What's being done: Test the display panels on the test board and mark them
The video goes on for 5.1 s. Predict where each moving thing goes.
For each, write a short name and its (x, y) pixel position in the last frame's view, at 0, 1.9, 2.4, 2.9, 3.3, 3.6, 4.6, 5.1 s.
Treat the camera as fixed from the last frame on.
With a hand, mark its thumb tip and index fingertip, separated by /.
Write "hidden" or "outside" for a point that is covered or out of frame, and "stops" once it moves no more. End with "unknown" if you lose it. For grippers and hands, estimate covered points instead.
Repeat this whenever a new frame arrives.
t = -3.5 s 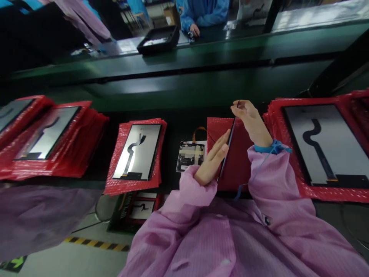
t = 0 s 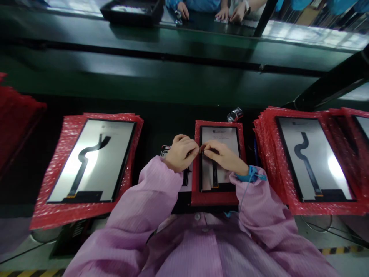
display panel with black flex cable: (220, 159) (220, 149) (156, 153) (83, 157) stops
red bubble-wrap sleeve: (220, 163) (221, 151) (157, 158) (88, 166) (82, 163) stops
display panel with black flex cable: (313, 159) (313, 159) (313, 159) (313, 159) (313, 159) (313, 159) (227, 167) (224, 164)
red bubble-wrap sleeve: (313, 164) (313, 164) (313, 164) (313, 164) (313, 164) (313, 164) (226, 172) (224, 169)
left hand: (197, 147)/(196, 155) (206, 161)/(199, 146) unknown
right hand: (204, 152)/(206, 157) (263, 120)/(257, 113) (218, 172)/(219, 157) (217, 173)/(218, 158) (232, 171)/(232, 157) (287, 202)/(299, 194) (255, 198)/(255, 182) (246, 187)/(246, 172)

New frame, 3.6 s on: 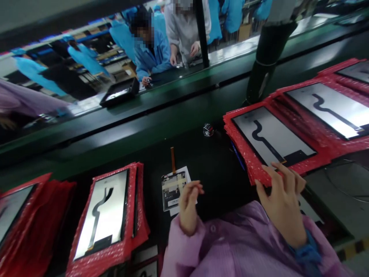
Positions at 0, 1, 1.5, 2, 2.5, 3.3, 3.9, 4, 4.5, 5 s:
display panel with black flex cable: (271, 138) (214, 171) (214, 170) (213, 168) (210, 165) (205, 162) stops
red bubble-wrap sleeve: (272, 143) (215, 176) (215, 174) (214, 172) (211, 171) (204, 165) stops
left hand: (195, 186)/(197, 184) (207, 188)/(201, 182) (207, 201)/(196, 188) (210, 201)/(202, 188) (201, 193)/(200, 184) (174, 165)/(169, 155) (168, 155)/(174, 158) (174, 159)/(180, 161) (184, 169)/(186, 175) (185, 171)/(185, 178)
right hand: (258, 177)/(261, 167) (242, 186)/(241, 173) (236, 180)/(234, 168) (234, 181)/(231, 169) (223, 175)/(218, 165) (202, 173)/(199, 152) (192, 160)/(189, 149) (193, 152)/(187, 165) (188, 172)/(194, 174) (188, 170)/(192, 174)

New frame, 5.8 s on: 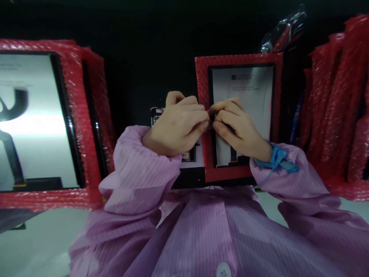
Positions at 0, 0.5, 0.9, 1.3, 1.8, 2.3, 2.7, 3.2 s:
left hand: (209, 121)/(201, 133) (209, 127)/(202, 135) (213, 126)/(207, 131) (213, 124)/(207, 131) (212, 126)/(204, 131) (215, 116)/(203, 116) (192, 160)/(191, 147) (196, 161)/(198, 147)
right hand: (214, 124)/(213, 130) (212, 134)/(216, 134) (211, 132)/(216, 132) (211, 132)/(215, 132) (210, 134)/(215, 132) (212, 136)/(208, 125) (265, 160)/(270, 142) (261, 167)/(270, 148)

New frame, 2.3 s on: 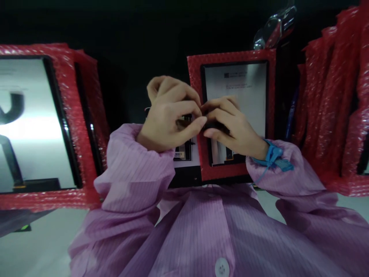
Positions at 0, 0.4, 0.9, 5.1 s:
left hand: (206, 114)/(197, 115) (187, 159)/(186, 146) (192, 160)/(193, 145) unknown
right hand: (203, 134)/(201, 123) (259, 157)/(263, 139) (256, 164)/(264, 145) unknown

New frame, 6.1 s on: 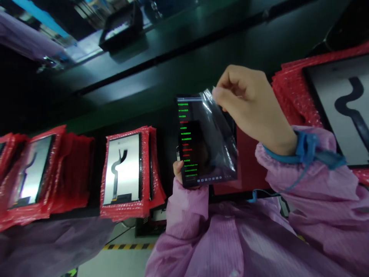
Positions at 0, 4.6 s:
clear protective film: (220, 132) (242, 132)
left hand: (180, 156)/(185, 143) (180, 158)/(191, 149)
right hand: (214, 91)/(221, 103) (239, 98)/(234, 101)

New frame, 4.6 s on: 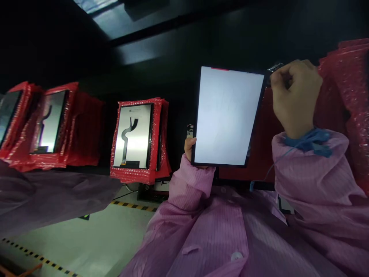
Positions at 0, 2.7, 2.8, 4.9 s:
display panel with black flex cable: (227, 117) (217, 118) (217, 119) (232, 120)
clear protective film: (265, 119) (254, 135) (254, 135) (270, 125)
left hand: (192, 136)/(204, 129) (181, 132)/(200, 123) (181, 134)/(199, 126) (221, 161)/(192, 140)
right hand: (275, 78)/(267, 80) (280, 63)/(274, 74) (284, 62)/(278, 75) (278, 54)/(276, 51)

